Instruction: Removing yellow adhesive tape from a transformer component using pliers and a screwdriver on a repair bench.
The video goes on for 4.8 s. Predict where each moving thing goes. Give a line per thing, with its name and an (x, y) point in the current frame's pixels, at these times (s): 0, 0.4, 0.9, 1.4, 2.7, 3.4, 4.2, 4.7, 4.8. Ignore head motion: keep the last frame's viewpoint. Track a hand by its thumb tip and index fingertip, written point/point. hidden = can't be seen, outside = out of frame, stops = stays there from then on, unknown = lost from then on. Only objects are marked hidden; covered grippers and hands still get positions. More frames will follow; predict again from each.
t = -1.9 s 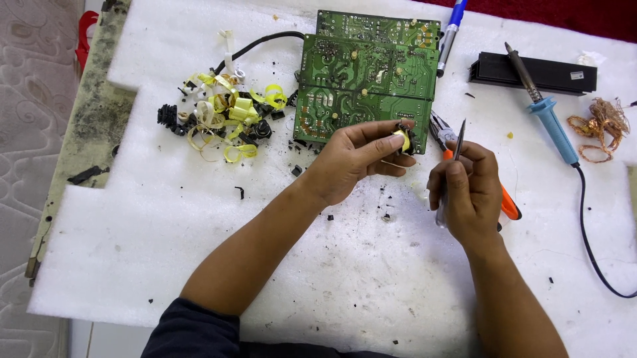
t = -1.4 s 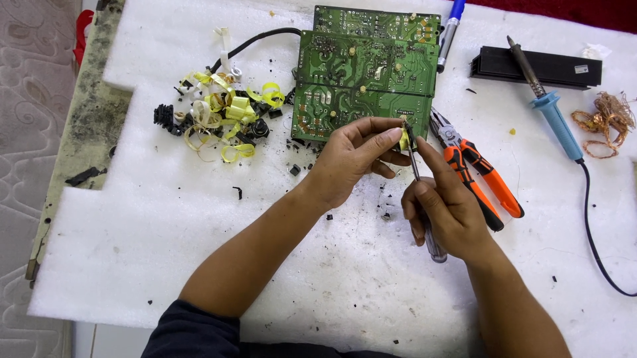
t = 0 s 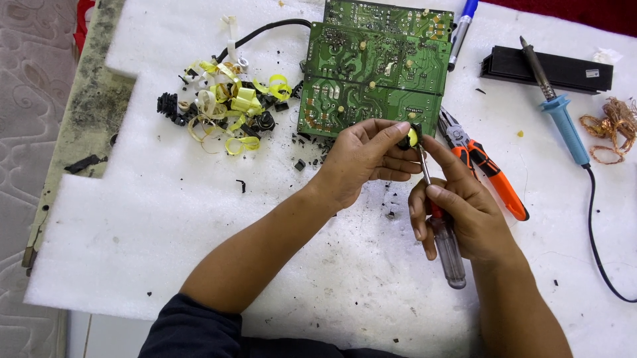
small black transformer: (410, 137) (414, 142) (417, 141) (420, 138) (416, 149) (409, 163) (416, 161) (419, 156) (420, 156)
screwdriver with clear and red handle: (439, 217) (447, 217) (452, 219) (452, 218) (446, 217) (444, 228) stops
strip of yellow adhesive tape: (412, 137) (418, 141) (423, 139) (420, 136) (418, 149) (407, 167) (413, 166) hidden hidden
left hand: (407, 125)/(409, 131) (415, 126)/(415, 142) (419, 159)/(420, 121) (418, 146)/(418, 135) (411, 135)/(423, 139) (420, 144)/(423, 154) (420, 144)/(425, 143) (421, 143)/(428, 137) (422, 146)/(428, 135)
right hand: (431, 192)/(420, 139) (443, 189)/(428, 140) (446, 188)/(434, 137) (449, 191)/(437, 139) (456, 181)/(434, 146) (429, 205)/(420, 166) (434, 197)/(428, 158) stops

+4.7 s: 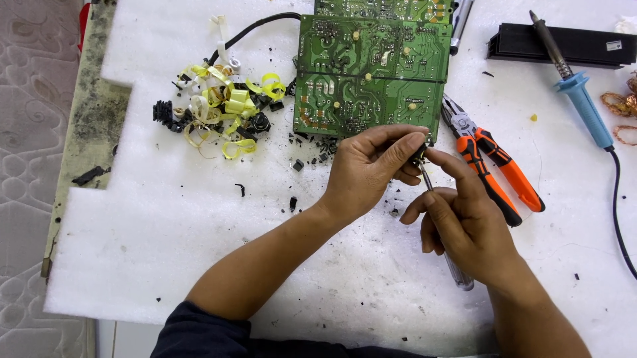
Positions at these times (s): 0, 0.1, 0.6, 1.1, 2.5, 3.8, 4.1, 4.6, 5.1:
small black transformer: (417, 153) (418, 154) (421, 152) (426, 161) (415, 179) (414, 158) (415, 146) (389, 130) (403, 140)
screwdriver with clear and red handle: (444, 224) (444, 224) (444, 221) (460, 220) (459, 212) (489, 205) (501, 200) (475, 211) (392, 227)
strip of yellow adhesive tape: hidden hidden hidden (433, 149) (437, 161) (467, 141) (479, 135) (447, 130) (402, 158)
left hand: (417, 140)/(426, 132) (418, 143)/(426, 130) (418, 142)/(426, 130) (421, 147)/(433, 142) (423, 193)/(426, 170) (419, 177)/(420, 144) (416, 160)/(416, 139) (393, 132)/(395, 118) (404, 144)/(407, 125)
right hand: (430, 198)/(429, 150) (431, 196)/(429, 151) (435, 189)/(429, 151) (456, 182)/(452, 142) (471, 180)/(472, 144) (519, 168)/(540, 128) (535, 164)/(562, 129) (506, 174)/(522, 136) (450, 174)/(445, 136)

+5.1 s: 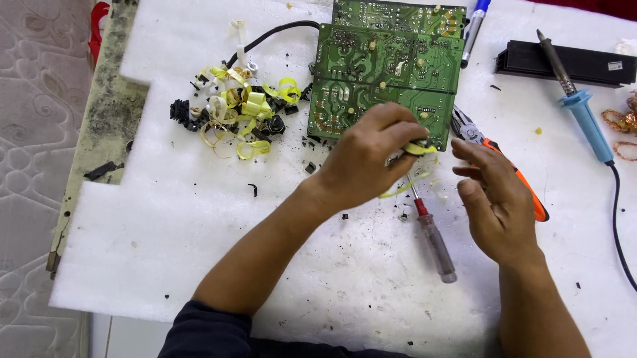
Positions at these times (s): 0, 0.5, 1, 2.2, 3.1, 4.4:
small black transformer: (418, 146) (428, 162) (432, 156) (420, 145) (421, 152) (420, 147)
strip of yellow adhesive tape: (416, 164) (419, 190) (463, 165) (424, 192) (471, 193) (445, 185)
left hand: (419, 151)/(423, 132) (421, 152)/(425, 154) (441, 172)/(438, 145) (416, 140)/(418, 133) (419, 158)/(424, 140) (420, 152)/(416, 140)
right hand: (464, 180)/(458, 144) (418, 204)/(413, 200) (494, 172)/(477, 172) (460, 215)/(438, 221) (553, 191)/(528, 208) (437, 194)/(454, 197)

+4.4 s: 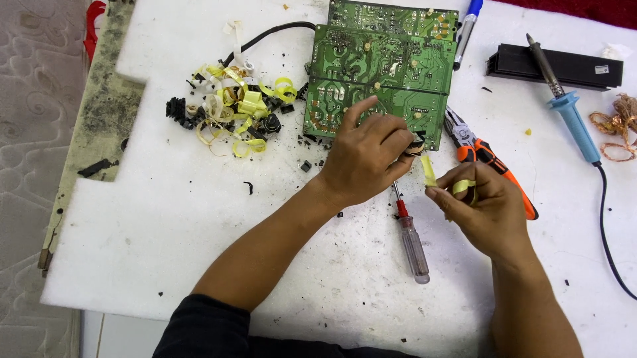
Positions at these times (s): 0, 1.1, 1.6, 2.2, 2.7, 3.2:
small black transformer: (414, 145) (434, 150) (394, 116) (430, 189) (245, 87) (403, 154)
strip of yellow adhesive tape: (438, 182) (441, 173) (436, 178) (450, 180) (205, 38) (245, 71)
left hand: (414, 150)/(410, 139) (425, 143)/(432, 144) (396, 118)/(391, 112) (430, 205)/(428, 190) (251, 88)/(236, 88) (402, 156)/(400, 144)
right hand: (430, 192)/(447, 194) (435, 184)/(437, 174) (446, 183)/(443, 185) (461, 167)/(470, 151) (457, 157)/(455, 148) (453, 180)/(424, 167)

